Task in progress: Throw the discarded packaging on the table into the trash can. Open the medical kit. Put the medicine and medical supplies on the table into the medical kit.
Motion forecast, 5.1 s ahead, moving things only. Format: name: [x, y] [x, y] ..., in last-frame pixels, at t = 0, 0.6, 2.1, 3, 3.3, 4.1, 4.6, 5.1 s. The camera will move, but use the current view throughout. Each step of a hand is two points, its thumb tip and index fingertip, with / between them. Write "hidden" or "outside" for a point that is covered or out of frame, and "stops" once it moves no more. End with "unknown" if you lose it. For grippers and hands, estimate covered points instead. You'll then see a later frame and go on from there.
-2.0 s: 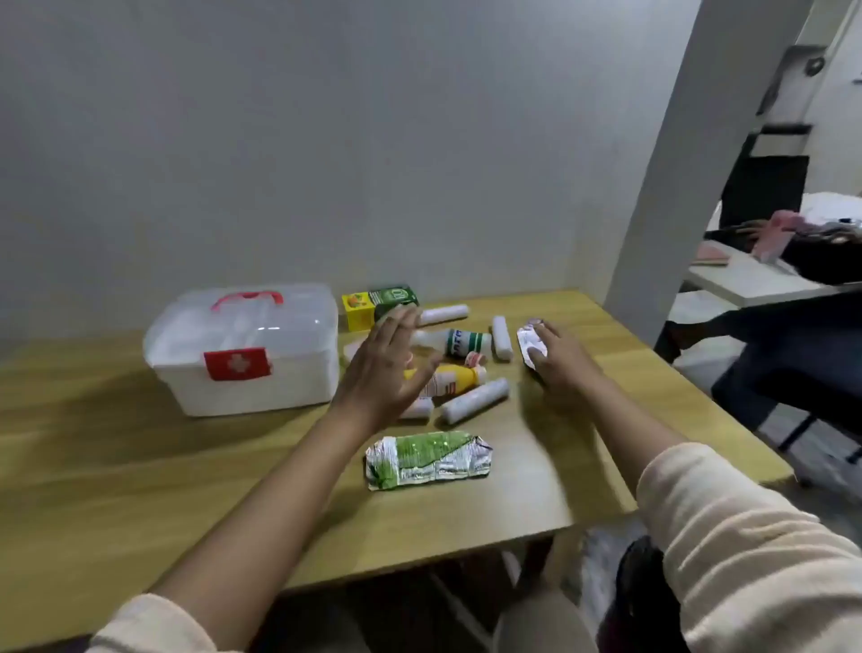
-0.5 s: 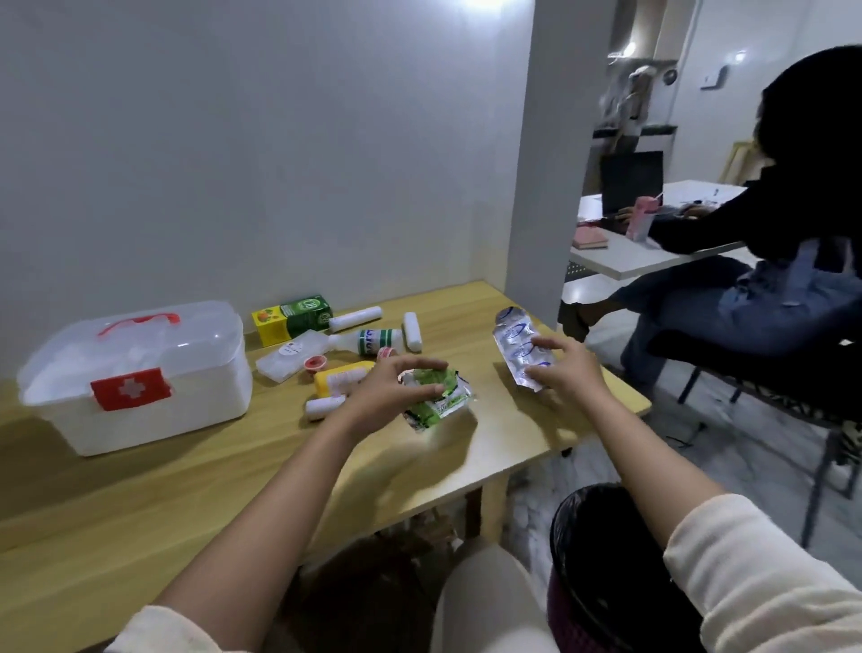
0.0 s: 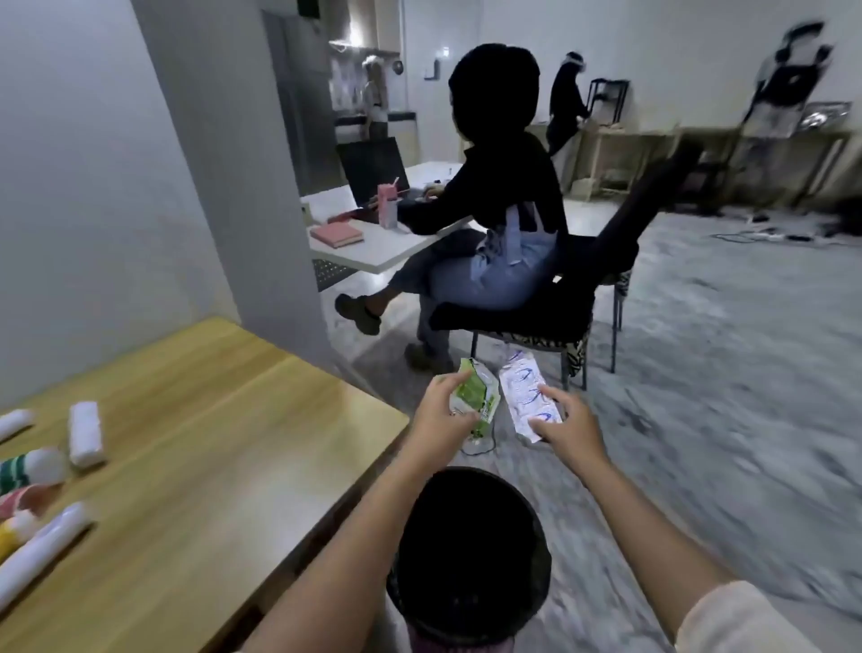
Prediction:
green and silver wrapper: [477, 394] [451, 535] hidden hidden hidden hidden hidden hidden
white and blue wrapper: [527, 394] [491, 530] hidden hidden hidden hidden hidden hidden
left hand: [474, 416]/[470, 374] [444, 549]/[442, 517] [16, 409]/outside unknown
right hand: [531, 424]/[536, 391] [499, 555]/[499, 533] [56, 382]/[52, 339] outside outside unknown

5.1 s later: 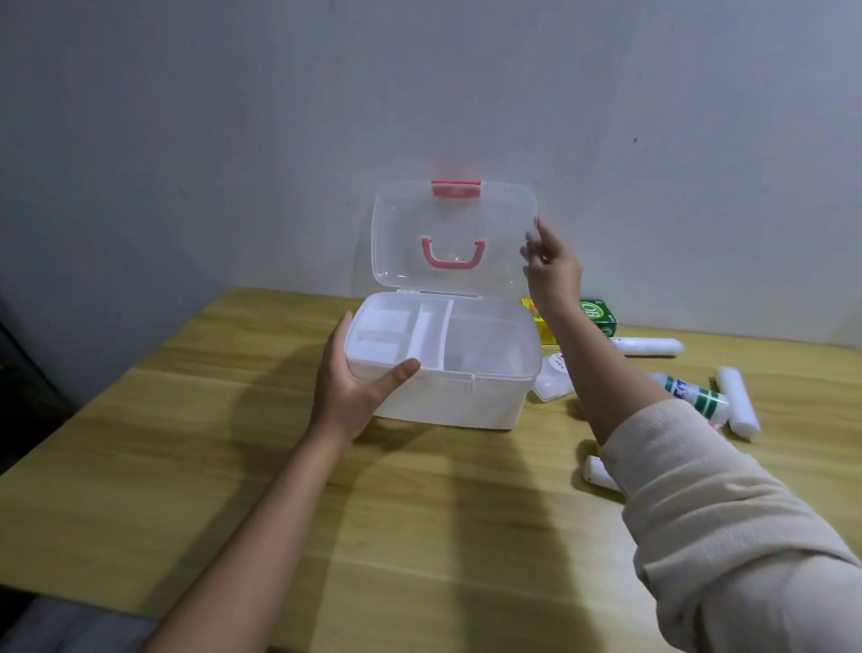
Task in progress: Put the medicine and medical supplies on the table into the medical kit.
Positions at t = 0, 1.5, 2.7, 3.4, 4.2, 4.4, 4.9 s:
green and yellow medicine box: [582, 319] [588, 268] [464, 349] stops
translucent white packet: [554, 377] [554, 377] [554, 377] [554, 377] [560, 374] [566, 361] [565, 293]
left hand: [418, 366]/[353, 310] [427, 368]/[359, 324] [441, 373]/[390, 309] stops
right hand: [530, 249]/[533, 222] [567, 292]/[606, 251] [469, 363]/[469, 323] [492, 320]/[494, 301] [555, 394]/[553, 350] [554, 383]/[564, 342] [549, 315]/[564, 276]

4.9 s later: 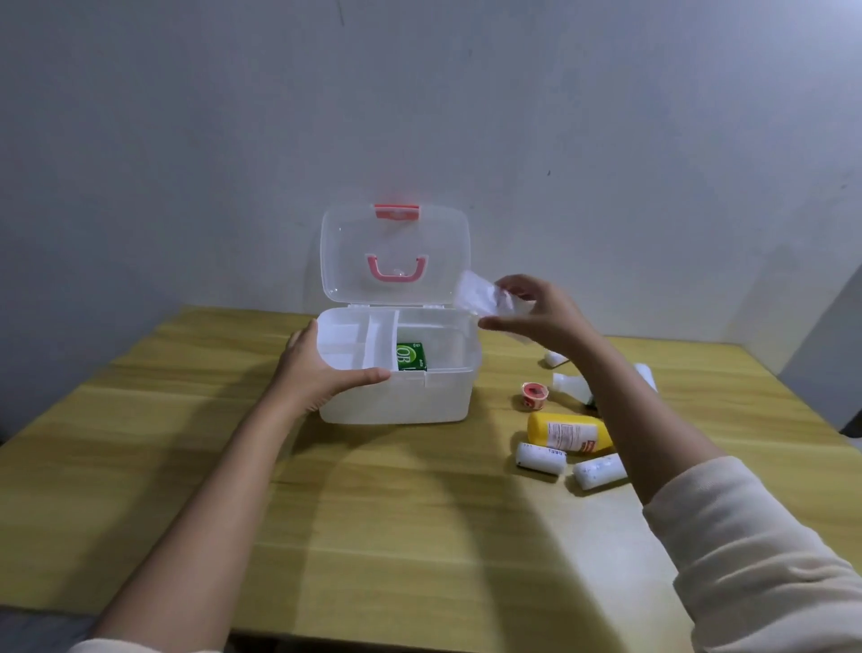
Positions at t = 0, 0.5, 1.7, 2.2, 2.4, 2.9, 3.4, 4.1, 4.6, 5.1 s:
translucent white packet: [490, 299] [415, 342] [412, 346] [414, 353] [414, 353] [414, 353] hidden hidden hidden hidden
yellow bottle with white cap: [571, 432] [571, 432] [571, 432] [571, 432] [578, 446] [554, 392] [436, 347] [405, 357] [411, 359] [412, 357]
right hand: [480, 320]/[494, 286] [410, 367]/[418, 327] [411, 359]/[416, 320] [521, 362]/[519, 345] [547, 429]/[546, 403] [540, 392]/[543, 371] [429, 361]/[442, 331] [401, 365]/[404, 345] [402, 353]/[403, 328] [406, 335]/[411, 324]

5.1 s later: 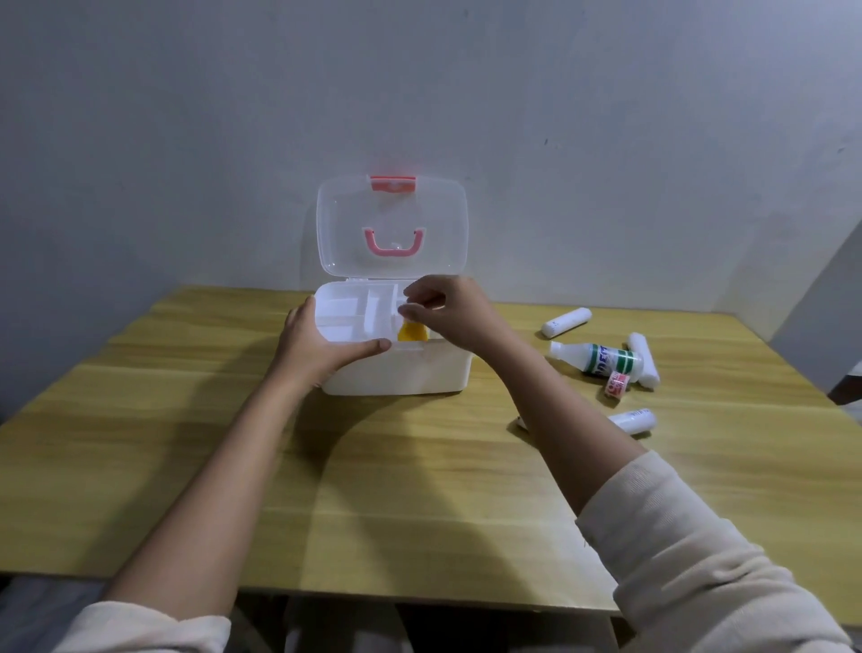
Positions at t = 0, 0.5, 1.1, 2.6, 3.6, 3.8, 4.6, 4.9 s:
white bottle with green label: [598, 359] [583, 355] [539, 275] [450, 321] stops
long white bandage roll: [566, 322] [566, 322] [566, 322] [566, 322] [533, 306] [529, 302] [465, 259] [475, 270]
right hand: [406, 306]/[410, 295] [555, 351]/[561, 360] [532, 262]/[531, 252] [600, 306]/[611, 298] [544, 322]/[544, 309] [531, 308]/[545, 312] [450, 286]/[456, 255] [454, 294]/[461, 262]

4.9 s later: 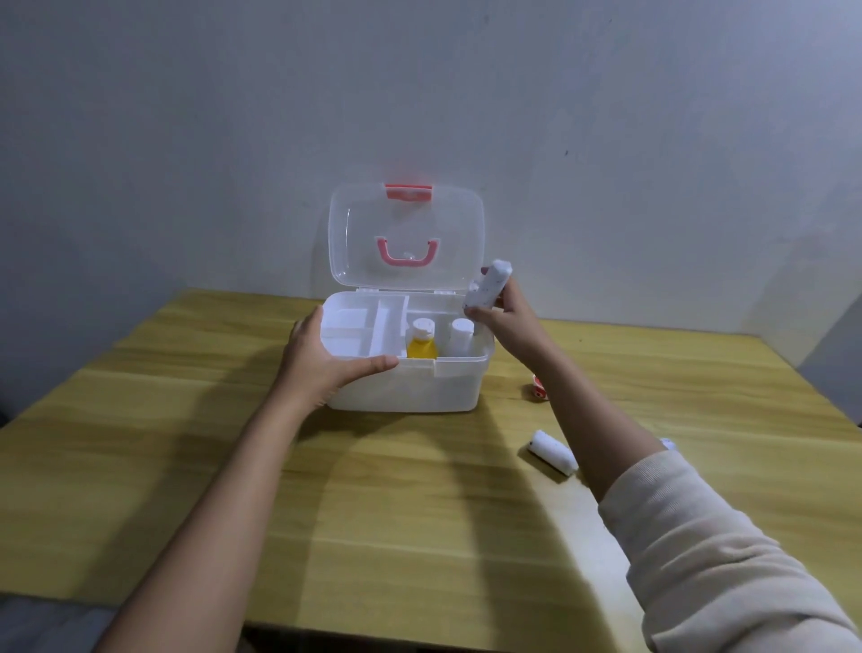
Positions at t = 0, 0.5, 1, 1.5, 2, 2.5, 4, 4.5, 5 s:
long white bandage roll: [489, 285] [484, 295] [476, 307] stops
long wrapped bandage roll with print: [667, 444] [667, 444] [667, 444] [667, 444] [627, 508] hidden [372, 320] [375, 331] [382, 328]
short white bandage roll: [554, 452] [554, 452] [554, 452] [554, 452] [554, 452] [518, 441] [371, 319] [358, 338] [351, 348]
left hand: [395, 360]/[348, 314] [399, 359]/[350, 313] [396, 361]/[347, 313] [403, 361]/[344, 309] [398, 355]/[329, 315] [400, 354]/[333, 314] [373, 367]/[335, 318] stops
right hand: [466, 309]/[474, 276] [467, 307]/[469, 293] [464, 318]/[468, 306] [522, 320]/[521, 303] [559, 435]/[613, 423] [502, 444]/[518, 401] [372, 318]/[381, 321] [362, 330]/[362, 325] [365, 331]/[384, 310]

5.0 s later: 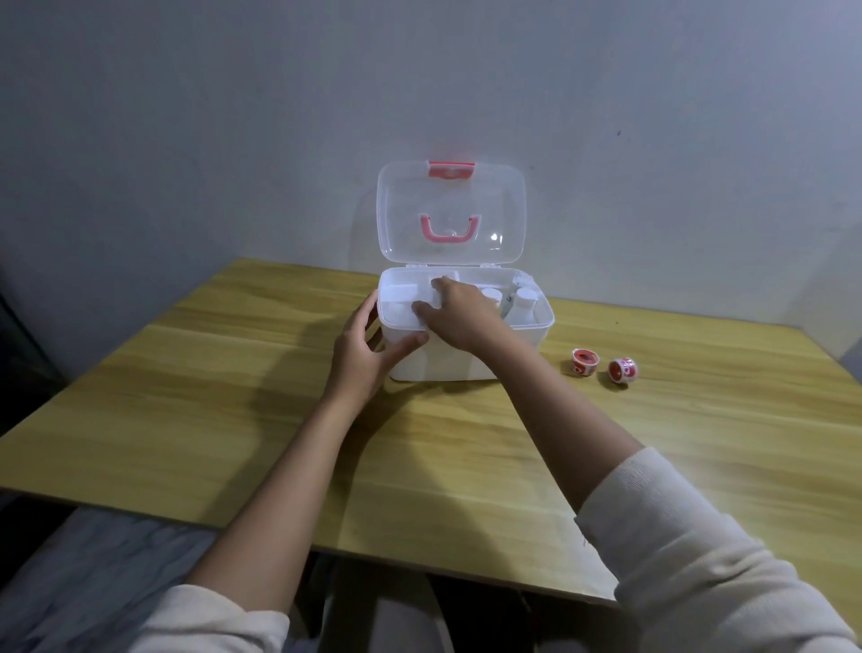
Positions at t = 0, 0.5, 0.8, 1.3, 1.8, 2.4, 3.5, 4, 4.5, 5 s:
small red and white tape roll: [585, 361] [585, 361] [585, 361] [575, 357] [598, 295] [411, 270] [395, 289] stops
small red and white tape roll: [622, 370] [622, 370] [619, 356] [614, 332] [608, 307] hidden [424, 280] [419, 283] [421, 274] [418, 276]
left hand: [423, 332]/[383, 286] [426, 331]/[398, 287] [444, 329]/[403, 284] [431, 331]/[399, 285] [437, 330]/[384, 280] [435, 329]/[387, 282] [431, 332]/[380, 285] stops
right hand: [419, 298]/[434, 280] [433, 286]/[435, 265] [584, 301]/[578, 285] [564, 355]/[567, 343] [577, 285]/[578, 295] [392, 275]/[400, 268] [407, 287]/[412, 271] [411, 290]/[410, 274] [426, 277]/[418, 266] [416, 278]/[415, 267]

